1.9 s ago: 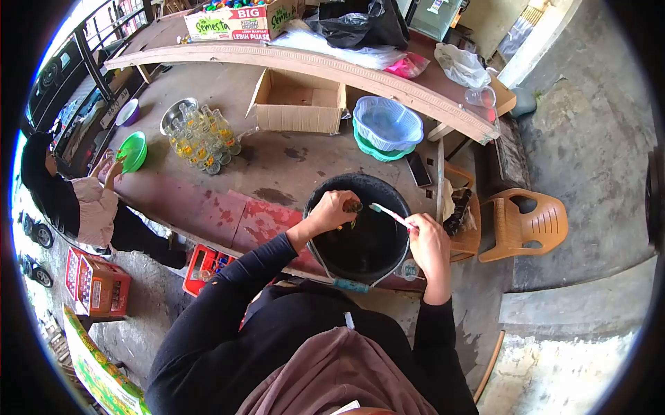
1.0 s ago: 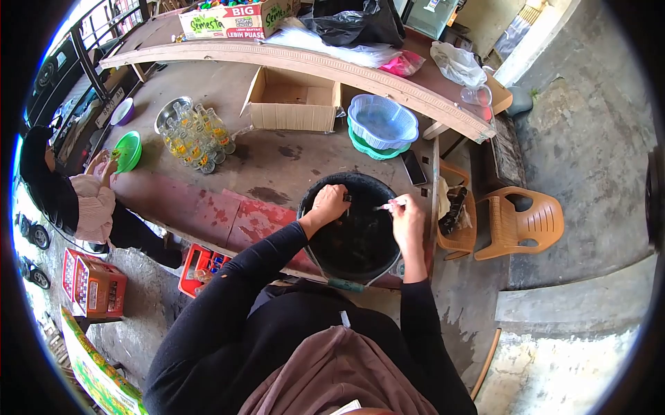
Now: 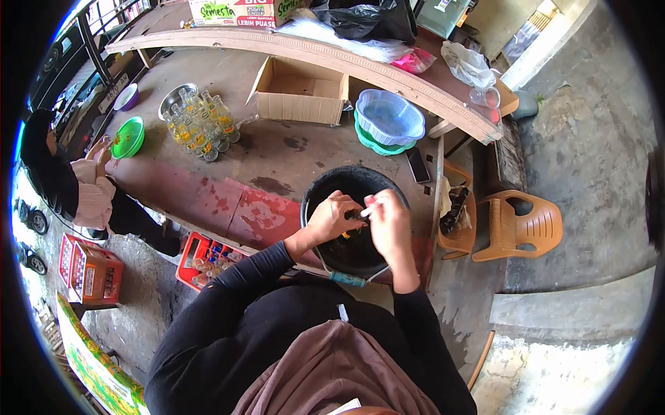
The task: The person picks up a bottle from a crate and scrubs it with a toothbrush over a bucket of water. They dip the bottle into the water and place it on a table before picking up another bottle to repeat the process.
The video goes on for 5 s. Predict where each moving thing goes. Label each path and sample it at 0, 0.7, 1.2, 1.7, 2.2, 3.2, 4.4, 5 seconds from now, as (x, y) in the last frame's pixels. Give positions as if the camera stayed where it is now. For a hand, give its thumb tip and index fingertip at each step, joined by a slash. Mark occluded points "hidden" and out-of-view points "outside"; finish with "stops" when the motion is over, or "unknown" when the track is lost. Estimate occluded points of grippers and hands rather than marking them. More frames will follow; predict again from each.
pink and white toothbrush: (369, 210) (374, 200) (376, 192) (375, 193) (378, 188) (378, 182) (368, 221) (369, 216)
clear glass bottle with yellow label: (350, 225) (348, 221) (348, 214) (351, 212) (356, 207) (349, 202) (323, 202) (330, 201)
left hand: (362, 222)/(357, 207) (357, 222)/(357, 204) (355, 208)/(362, 192) (361, 209)/(361, 194) (365, 205)/(357, 190) (360, 197)/(360, 180) (316, 201)/(313, 188) (310, 205)/(306, 196)
right hand: (369, 195)/(375, 201) (384, 183)/(385, 186) (386, 179)/(386, 178) (382, 186)/(379, 180) (380, 176)/(384, 178) (391, 170)/(391, 167) (378, 229)/(375, 225) (378, 225)/(378, 224)

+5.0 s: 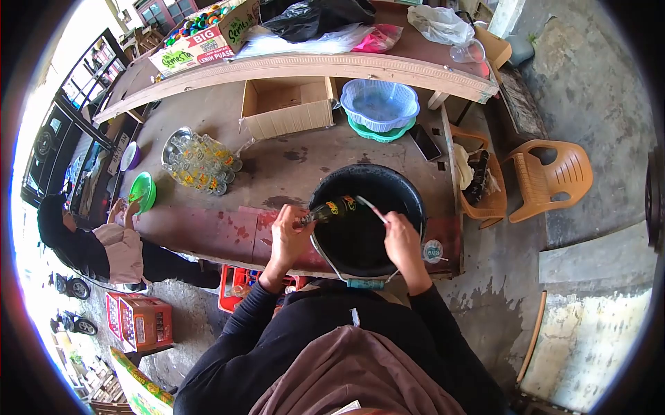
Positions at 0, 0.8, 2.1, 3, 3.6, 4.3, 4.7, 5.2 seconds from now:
pink and white toothbrush: (377, 213) (386, 203) (403, 200) (395, 199) (395, 200) (375, 209) (317, 238) (326, 244)
clear glass bottle with yellow label: (330, 210) (334, 220) (282, 194) (224, 166) (236, 156) stops
left hand: (312, 218)/(305, 211) (295, 228)/(292, 224) (219, 212)/(222, 209) (215, 150)/(211, 149) (228, 140)/(224, 129) (220, 178)/(211, 165) (193, 261)/(186, 254) (247, 306)/(246, 304)
right hand: (388, 220)/(388, 219) (398, 224)/(398, 215) (408, 221)/(408, 212) (405, 222)/(406, 213) (404, 221)/(405, 212) (390, 226)/(387, 215) (337, 250)/(329, 239) (329, 264)/(332, 250)

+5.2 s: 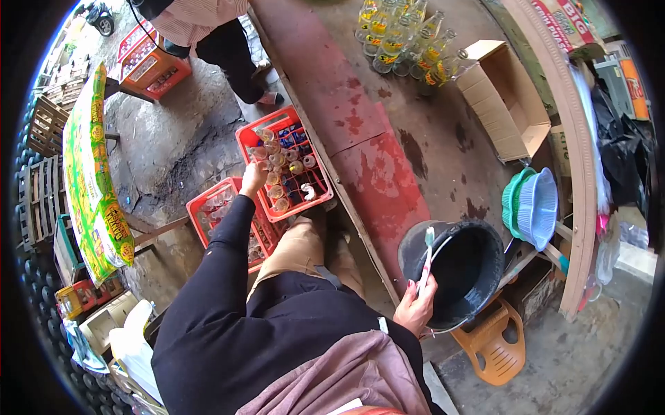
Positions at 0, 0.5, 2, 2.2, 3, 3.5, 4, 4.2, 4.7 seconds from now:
pink and white toothbrush: (427, 264) (428, 273) (424, 259) (425, 259) (471, 297) (462, 291) (468, 276) (465, 277) (461, 283)
clear glass bottle with yellow label: (272, 178) (274, 190) (265, 184) (283, 166) (481, 269) (473, 281) (465, 268) stops
left hand: (264, 168)/(266, 164) (268, 189)/(264, 186) (247, 184)/(239, 184) (254, 165)/(242, 167) (475, 200)/(477, 186) (475, 268)/(477, 256) (448, 262)/(458, 259) (445, 261)/(457, 260) (448, 256)/(462, 250)
right hand: (411, 279)/(423, 271) (410, 281)/(427, 277) (404, 277)/(425, 268) (407, 278)/(426, 269) (463, 312)/(476, 306) (460, 305)/(468, 294) (467, 288)/(470, 282) (464, 290)/(467, 284) (454, 299)/(460, 291)

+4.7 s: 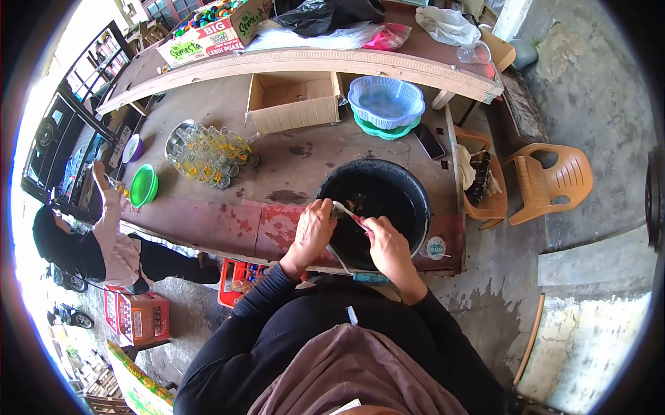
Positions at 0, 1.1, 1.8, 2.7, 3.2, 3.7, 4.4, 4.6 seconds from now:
pink and white toothbrush: (355, 218) (381, 219) (383, 214) (364, 219) (384, 215) (363, 219) (368, 219) (376, 216)
right hand: (370, 230)/(365, 221) (392, 230)/(388, 219) (389, 223)/(387, 211) (376, 233)/(371, 219) (391, 225)/(389, 213) (374, 231)/(367, 217) (381, 233)/(376, 220) (386, 232)/(384, 219)

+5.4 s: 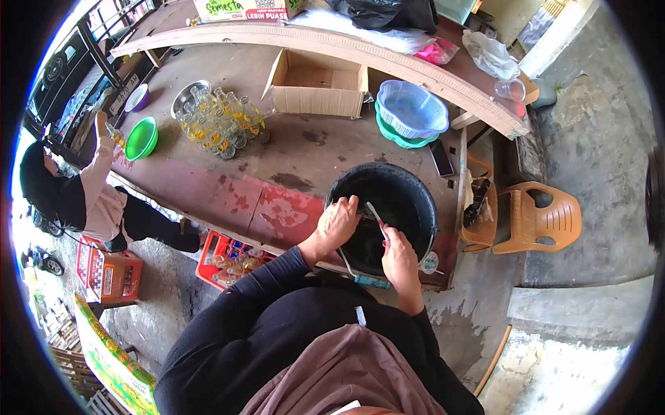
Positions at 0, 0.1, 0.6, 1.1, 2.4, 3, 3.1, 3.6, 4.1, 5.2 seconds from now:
pink and white toothbrush: (380, 222) (388, 224) (388, 221) (379, 222) (388, 222) (389, 221) (389, 220) (374, 221) (394, 222) (392, 219)

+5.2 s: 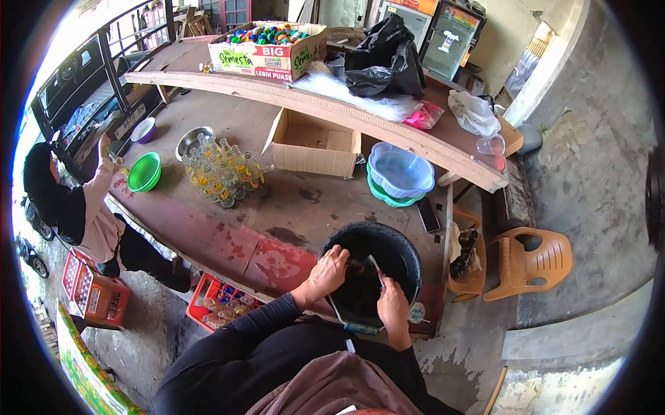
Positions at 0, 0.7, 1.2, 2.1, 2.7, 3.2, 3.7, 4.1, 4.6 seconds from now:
pink and white toothbrush: (379, 273) (385, 274) (376, 275) (370, 273) (387, 277) (370, 271) (362, 270) (374, 266) (383, 267)
right hand: (383, 286)/(384, 275) (389, 287)/(388, 273) (382, 287)/(381, 277) (376, 287)/(374, 275) (389, 283)/(388, 275) (374, 285)/(372, 271) (370, 288)/(370, 272) (378, 282)/(380, 271) (387, 276)/(386, 267)

